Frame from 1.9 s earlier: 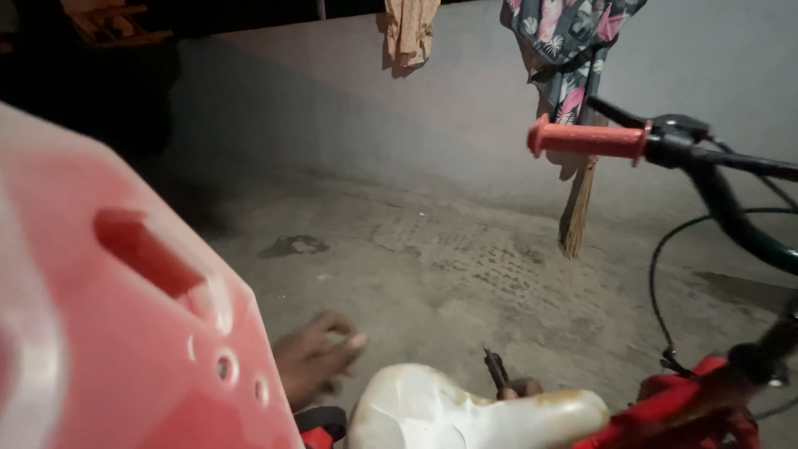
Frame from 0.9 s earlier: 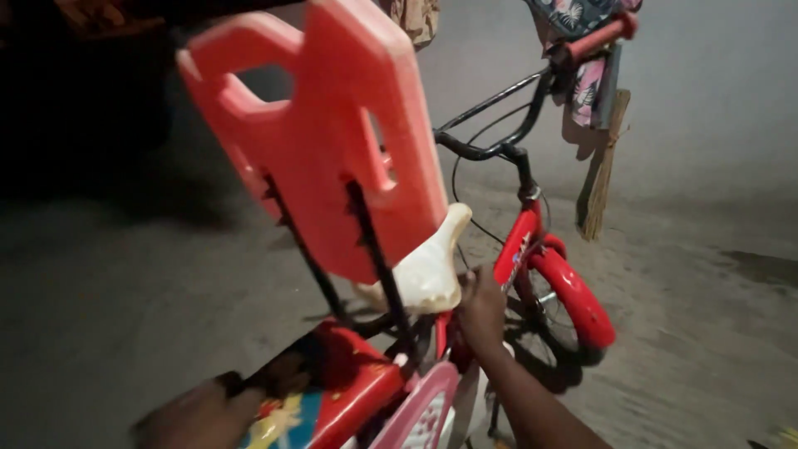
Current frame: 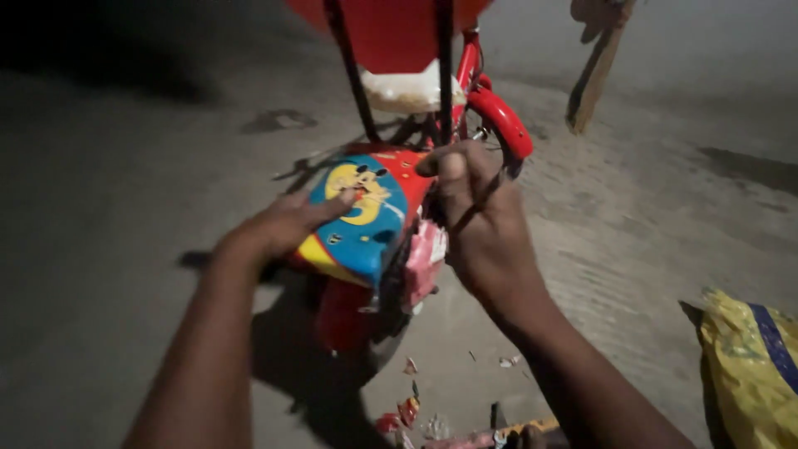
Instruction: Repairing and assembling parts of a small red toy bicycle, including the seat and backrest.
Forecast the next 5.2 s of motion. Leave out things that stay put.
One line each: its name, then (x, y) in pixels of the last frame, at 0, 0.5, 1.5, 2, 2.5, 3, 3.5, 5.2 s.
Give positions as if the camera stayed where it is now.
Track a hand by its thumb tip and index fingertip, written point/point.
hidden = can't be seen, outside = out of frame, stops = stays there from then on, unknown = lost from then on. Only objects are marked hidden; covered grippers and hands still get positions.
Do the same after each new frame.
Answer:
small red bicycle: (405, 143) (392, 120) (387, 96) (393, 79) (389, 80) (397, 100) (405, 114) (237, 185)
small screwdriver: (476, 206) (378, 212) outside (454, 6) (419, 145) (430, 164) (500, 193) hidden
left hand: (355, 196)/(339, 210) (326, 198)/(342, 211) (339, 186)/(351, 200) (391, 154)/(391, 175) (386, 159)/(401, 163) (396, 173)/(396, 187) (458, 188)/(431, 200) unknown
right hand: (447, 153)/(426, 171) (358, 223)/(347, 209) outside outside (428, 149)/(431, 127) (435, 152)/(435, 145) (501, 177)/(495, 169) (444, 131)/(445, 149)

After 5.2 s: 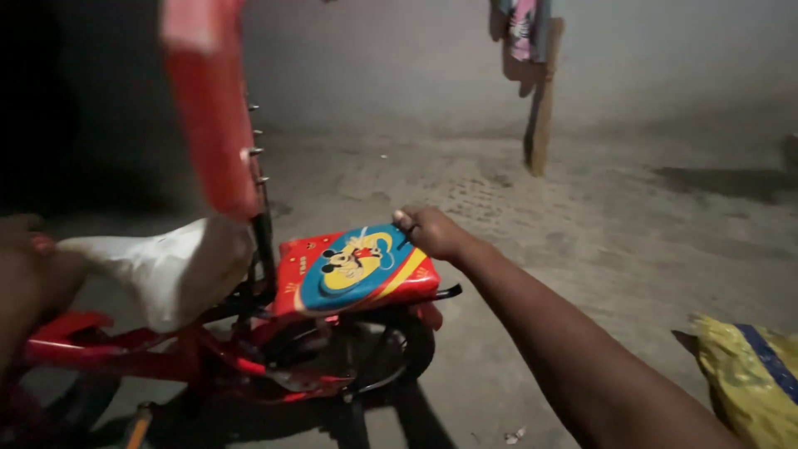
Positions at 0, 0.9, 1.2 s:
small red bicycle: (187, 312) (231, 304) (231, 312)
small screwdriver: hidden (392, 340) (442, 286)
right hand: (393, 216)/(399, 230) (398, 301)/(403, 284) (423, 263)/(421, 250)

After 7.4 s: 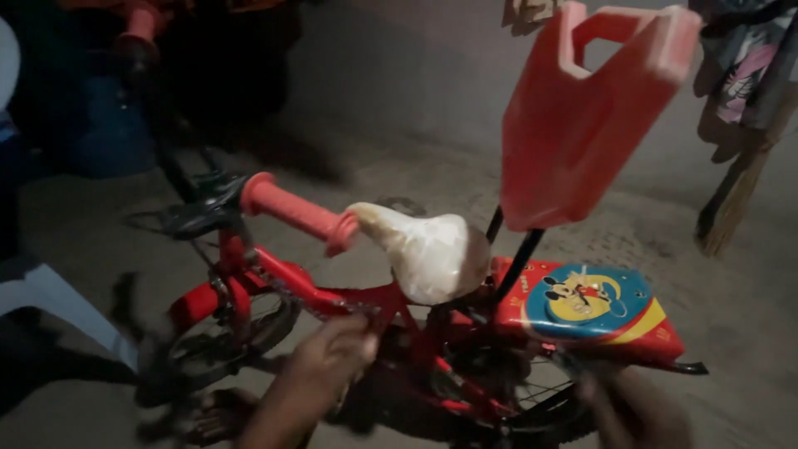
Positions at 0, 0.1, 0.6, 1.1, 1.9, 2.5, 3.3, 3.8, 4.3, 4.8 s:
small red bicycle: (411, 306) (418, 311) (439, 315) (431, 313) (435, 310) (438, 315) stops
small screwdriver: (561, 358) (601, 295) (597, 272) (592, 253) (475, 336) (462, 336) (487, 332) (485, 335) (472, 340) (466, 337)
left hand: (373, 335)/(365, 333) (402, 285)/(398, 289) (431, 260)/(430, 256) (445, 266)/(442, 259) (451, 272)/(457, 269) (447, 281)/(458, 278) (449, 286)/(461, 282) (442, 288)/(450, 279) (442, 289)/(449, 280) (445, 286)/(452, 287)
right hand: (597, 352)/(600, 341) (603, 311)/(607, 301) (605, 281)/(608, 283) (602, 260)/(598, 267) (483, 345)/(475, 343) (469, 346)/(460, 348) (472, 323)/(461, 314) (469, 333)/(464, 339) (473, 347)/(465, 344) (469, 341)/(456, 341)

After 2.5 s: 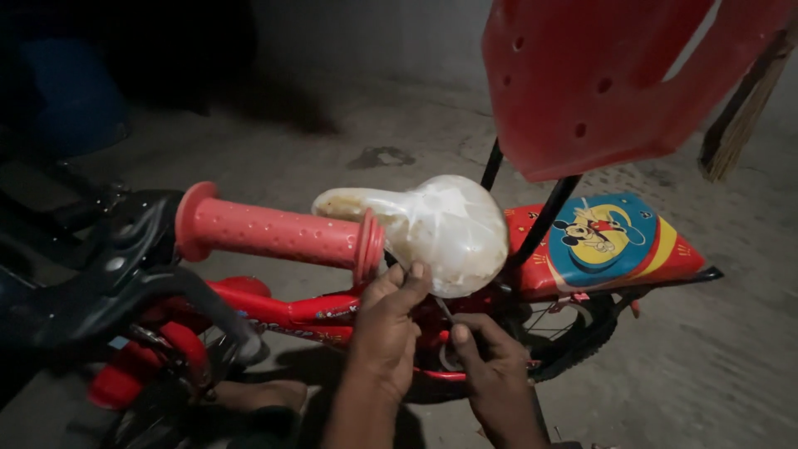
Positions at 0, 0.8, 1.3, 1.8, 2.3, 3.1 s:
small screwdriver: (449, 316) (475, 313) (474, 313) (460, 319) (452, 321) (461, 314)
right hand: (457, 328)/(447, 329) (458, 305)/(445, 295) (456, 313)/(451, 318) (461, 327)/(453, 322) (455, 326)/(442, 325) (462, 322)/(450, 320)

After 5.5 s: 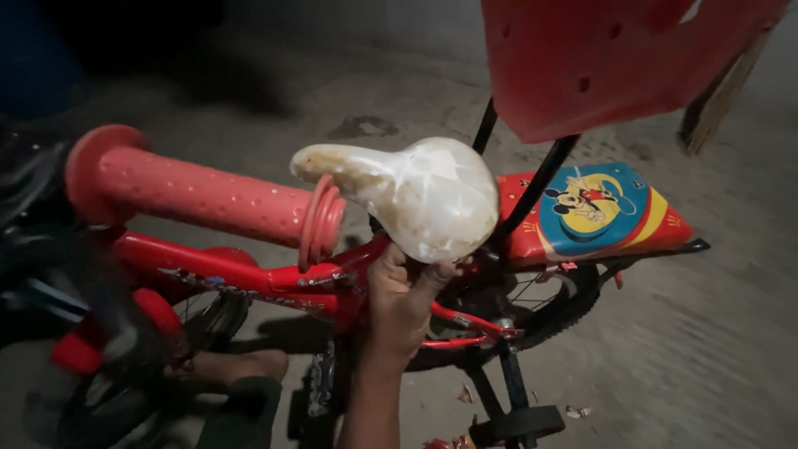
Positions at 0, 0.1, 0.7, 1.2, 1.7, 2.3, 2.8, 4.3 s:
small red bicycle: (411, 256) (410, 258) (411, 255) (411, 253) (414, 255) (417, 253) (414, 255) (413, 279)
left hand: (450, 262)/(445, 241) (452, 261)/(448, 242) (442, 263)/(443, 243) (445, 255)/(422, 214) (448, 251)/(419, 212) (443, 258)/(423, 222) (449, 248)/(434, 225) (467, 283)/(464, 243)

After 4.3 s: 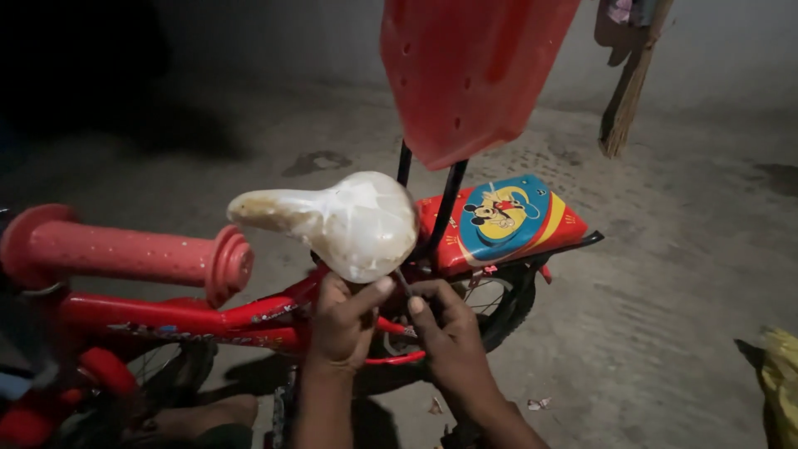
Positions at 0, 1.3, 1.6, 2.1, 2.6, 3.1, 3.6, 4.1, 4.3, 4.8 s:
small red bicycle: (337, 281) (342, 279) (343, 278) (344, 277) (355, 284) (353, 283) (351, 283) (347, 279) (349, 279) (345, 284)
small screwdriver: (407, 289) (395, 287) (403, 282) (401, 283) (409, 284) (411, 288) (449, 295) (470, 168) stops
left hand: (378, 278)/(377, 247) (368, 251)/(370, 234) (371, 251)/(373, 233) (372, 251)/(377, 235) (378, 255)/(379, 235) (375, 258)/(371, 236) (403, 278)/(383, 243) (390, 277)/(391, 238) (400, 276)/(391, 231) (399, 250)/(376, 225)
right hand: (412, 301)/(406, 300) (402, 289)/(395, 279) (404, 287)/(398, 284) (407, 292)/(398, 283) (408, 282)/(401, 272) (415, 298)/(410, 290) (458, 309)/(449, 304) (471, 167)/(469, 175) (478, 165)/(474, 174) (477, 166)/(473, 177)

